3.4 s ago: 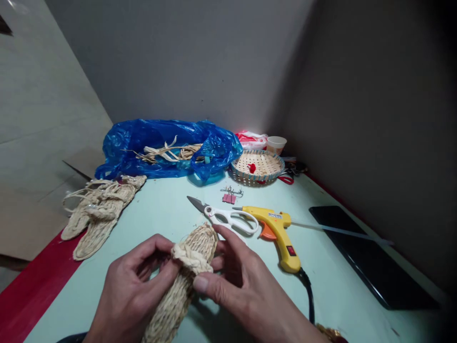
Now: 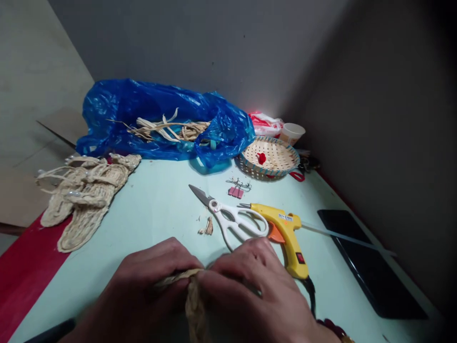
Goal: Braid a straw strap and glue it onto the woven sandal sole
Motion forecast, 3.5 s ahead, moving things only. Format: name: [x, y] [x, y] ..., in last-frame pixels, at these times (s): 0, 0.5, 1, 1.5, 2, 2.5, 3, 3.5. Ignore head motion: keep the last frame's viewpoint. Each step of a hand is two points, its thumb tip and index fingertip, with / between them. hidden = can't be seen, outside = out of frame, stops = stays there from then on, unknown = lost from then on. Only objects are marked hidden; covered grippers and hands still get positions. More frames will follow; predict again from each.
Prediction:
woven straw sandal sole: [187, 279] [190, 292] [190, 288] [187, 327] [195, 297] [192, 299] [187, 289] [198, 298]
braided straw strap: [195, 310] [212, 333] [212, 318] [214, 323] [213, 322] outside [155, 339] [184, 299]
left hand: [202, 275]/[205, 286] [194, 278]/[194, 272] [196, 286]/[196, 275] [208, 276]/[211, 279] [198, 286]/[207, 281] [172, 289]/[154, 264] unknown
right hand: [222, 286]/[204, 275] [228, 296]/[206, 290] [223, 285]/[208, 281] [216, 286]/[211, 257] [215, 294]/[211, 252] outside/[190, 278] outside/[194, 313] [204, 329]/[189, 299]

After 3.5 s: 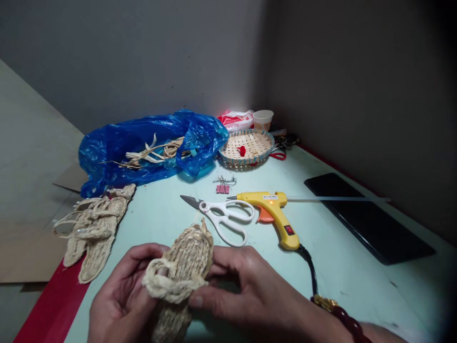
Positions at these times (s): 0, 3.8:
woven straw sandal sole: [183, 284] [183, 256]
braided straw strap: [170, 287] [192, 285]
left hand: [178, 260]/[161, 252] [191, 281]/[184, 274]

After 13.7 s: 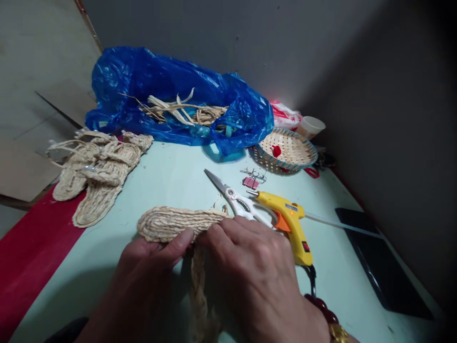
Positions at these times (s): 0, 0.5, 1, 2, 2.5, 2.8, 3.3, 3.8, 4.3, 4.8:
woven straw sandal sole: [186, 225] [196, 228] [200, 229] [228, 223] [231, 248] [229, 252] [225, 253] [225, 254] [226, 257] [228, 256]
braided straw strap: [199, 295] [211, 305] [184, 290] [249, 317] [268, 295] [257, 274] [244, 244] [240, 240] [243, 248] [250, 269]
right hand: [221, 239]/[218, 259] [217, 242]/[224, 258] [239, 231]/[234, 211] [229, 251]/[229, 226] [225, 267]/[217, 252] [214, 267]/[212, 249] [214, 265]/[211, 274] [219, 264]/[211, 259] [219, 282]/[214, 265] [219, 271]/[210, 253]

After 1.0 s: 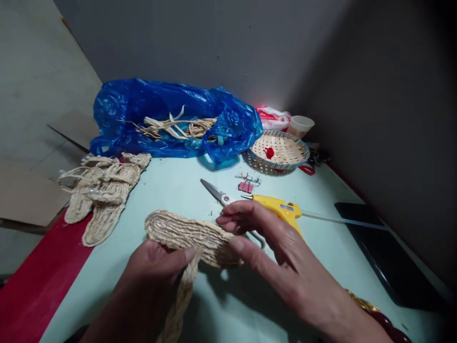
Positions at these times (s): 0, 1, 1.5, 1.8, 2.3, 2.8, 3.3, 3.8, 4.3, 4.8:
woven straw sandal sole: [193, 238] [219, 230] [219, 254] [218, 258] [217, 259] [218, 260] [218, 263] [220, 262] [221, 275] [216, 263]
braided straw strap: [182, 298] [242, 320] [253, 296] [246, 277] [234, 249] [231, 246] [234, 253] [241, 273] [253, 288] [209, 245]
left hand: [208, 249]/[207, 238] [195, 238]/[194, 214] [215, 265]/[225, 272] [215, 262]/[219, 273] [213, 252]/[211, 259] [213, 249]/[209, 253] [214, 255]/[212, 252] [206, 250]/[213, 246] unknown
right hand: [228, 237]/[225, 218] [222, 258]/[220, 233] [210, 272]/[208, 259] [204, 273]/[204, 257] [204, 271]/[201, 280] [210, 270]/[202, 266] [208, 286]/[205, 272] [207, 277]/[204, 261] [213, 314]/[202, 259] [231, 240]/[217, 225]

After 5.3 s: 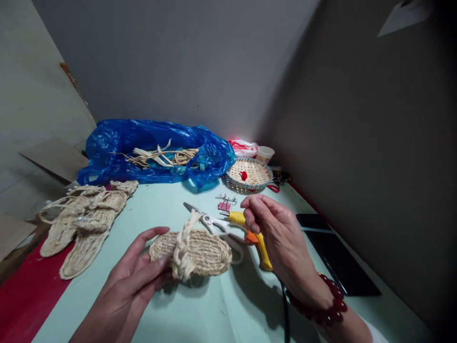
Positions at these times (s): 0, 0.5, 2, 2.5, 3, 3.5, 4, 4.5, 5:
woven straw sandal sole: [191, 252] [189, 258] [187, 272] [188, 285] [187, 309] [181, 284] [175, 277] [178, 287] [178, 284]
braided straw strap: [183, 248] [214, 277] [214, 278] [213, 277] [200, 296] [179, 269] [172, 262] [172, 267] [175, 268]
left hand: [169, 248]/[162, 230] [178, 250]/[162, 235] unknown
right hand: [248, 198]/[241, 210] [240, 238]/[222, 223] [220, 259]/[210, 256] [214, 260]/[210, 269] [205, 270]/[198, 281] [224, 236]/[218, 252] [217, 237]/[223, 268] [185, 298]/[189, 293] [208, 241]/[200, 256]

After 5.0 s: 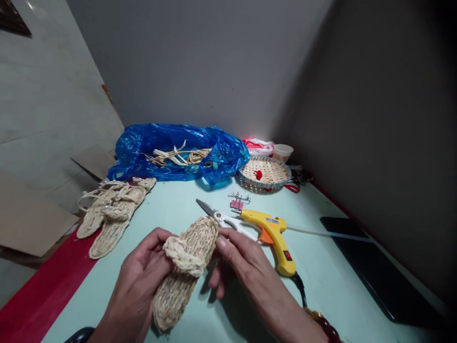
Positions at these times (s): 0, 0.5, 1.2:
woven straw sandal sole: [186, 272] [194, 278] [198, 281]
braided straw strap: [184, 257] [198, 274] [204, 265]
left hand: [185, 245]/[176, 244] [199, 265]/[195, 257] [195, 265]/[206, 259]
right hand: [216, 234]/[208, 249] [199, 284]/[193, 269] [211, 275]/[203, 272]

